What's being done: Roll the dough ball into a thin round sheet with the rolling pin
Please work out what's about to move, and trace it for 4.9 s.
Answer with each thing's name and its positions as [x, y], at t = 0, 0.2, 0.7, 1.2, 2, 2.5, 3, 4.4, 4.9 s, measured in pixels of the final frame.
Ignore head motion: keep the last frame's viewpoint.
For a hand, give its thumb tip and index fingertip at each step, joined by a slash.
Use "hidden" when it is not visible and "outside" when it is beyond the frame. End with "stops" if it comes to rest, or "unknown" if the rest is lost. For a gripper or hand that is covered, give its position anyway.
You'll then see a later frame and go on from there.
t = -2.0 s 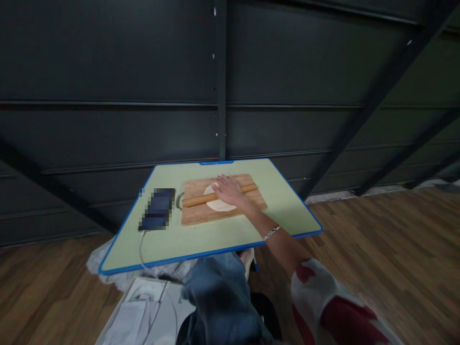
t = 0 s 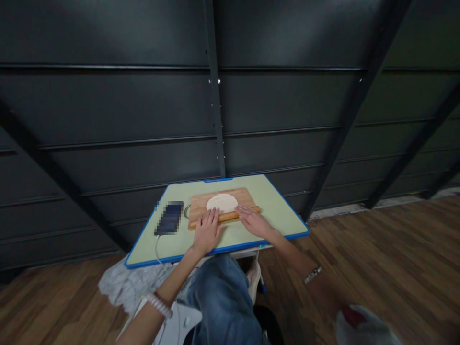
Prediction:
wooden rolling pin: [226, 218] [225, 213] [225, 206] [223, 203] [223, 203] [224, 207] [226, 215] [224, 209] [221, 206]
left hand: [223, 225]/[220, 210] [224, 213]/[215, 203] [220, 196]/[213, 192] [221, 186]/[218, 190] [220, 193]/[217, 190] [220, 199]/[217, 195] [222, 215]/[220, 210] [223, 204]/[214, 199] [220, 199]/[212, 195]
right hand: [242, 217]/[235, 209] [233, 211]/[233, 202] [223, 195]/[223, 194] [219, 191]/[220, 187] [221, 189]/[222, 191] [223, 198]/[223, 197] [227, 221]/[228, 210] [225, 192]/[222, 191] [217, 184]/[216, 184]

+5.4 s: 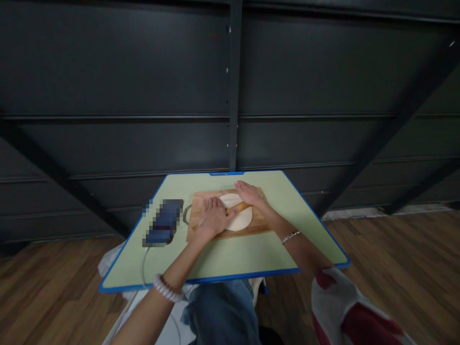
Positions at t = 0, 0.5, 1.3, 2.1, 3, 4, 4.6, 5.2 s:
wooden rolling pin: [230, 213] [235, 216] [236, 229] [228, 211] [223, 202] [225, 201] [223, 202] [222, 211]
left hand: [235, 209]/[219, 200] [239, 216]/[225, 202] [240, 242]/[227, 220] [228, 204]/[216, 203] [229, 204]/[223, 196] [220, 182]/[215, 185] [215, 189]/[215, 190] [208, 201]/[210, 194]
right hand: [236, 185]/[236, 186] [250, 199]/[249, 194] [259, 234]/[254, 215] [228, 195]/[225, 192] [218, 192]/[218, 187] [222, 186]/[224, 191] [223, 191]/[224, 191] [214, 203]/[217, 193]

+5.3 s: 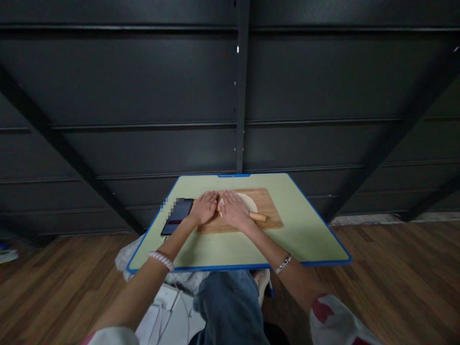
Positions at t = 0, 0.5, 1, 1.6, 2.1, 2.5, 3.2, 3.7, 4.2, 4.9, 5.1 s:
wooden rolling pin: [229, 210] [227, 215] [229, 212] [233, 201] stops
left hand: [216, 201]/[217, 195] [216, 211]/[214, 201] [222, 209]/[221, 199] [230, 189]/[231, 187] [228, 180]/[230, 180] [225, 182]/[228, 183] [223, 182]/[224, 185] stops
right hand: [220, 203]/[223, 194] [217, 218]/[216, 203] [221, 214]/[220, 197] [227, 196]/[227, 183] [229, 187]/[227, 181] [227, 190]/[225, 188] stops

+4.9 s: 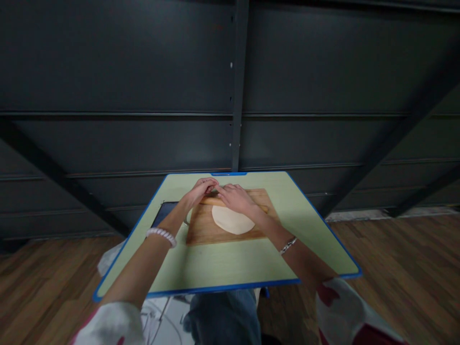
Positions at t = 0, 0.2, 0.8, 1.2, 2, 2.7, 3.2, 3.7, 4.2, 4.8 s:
left hand: [216, 184]/[218, 184] [214, 185]/[216, 185] [223, 196]/[222, 196] [220, 200]/[221, 200] [218, 201]/[220, 202] [220, 199]/[220, 200] [217, 195]/[219, 196] [220, 188]/[220, 186] [217, 191]/[217, 189] [211, 206]/[210, 199]
right hand: [220, 195]/[216, 189] [220, 196]/[215, 188] [226, 203]/[222, 198] [228, 208]/[221, 199] [227, 209]/[219, 200] [228, 211]/[219, 200] [231, 198]/[228, 189] [238, 193]/[236, 192] [236, 194]/[234, 192] [231, 206]/[228, 196]

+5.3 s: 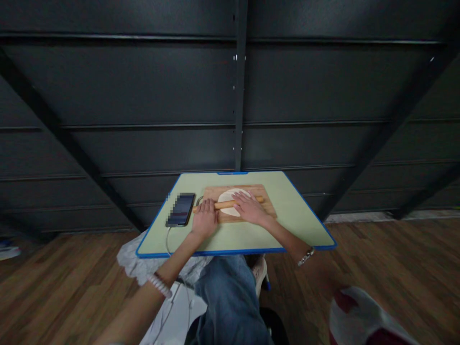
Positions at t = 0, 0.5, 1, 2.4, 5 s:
wooden rolling pin: [229, 204] [230, 210] [232, 202] [233, 192] [221, 195]
left hand: [217, 211]/[213, 201] [217, 228]/[215, 212] [223, 208]/[217, 196] [226, 185]/[225, 182] [220, 187]/[215, 186]
right hand: [235, 205]/[232, 196] [253, 210]/[247, 202] [251, 199]/[249, 193] [244, 181]/[245, 181] [222, 175]/[223, 174]

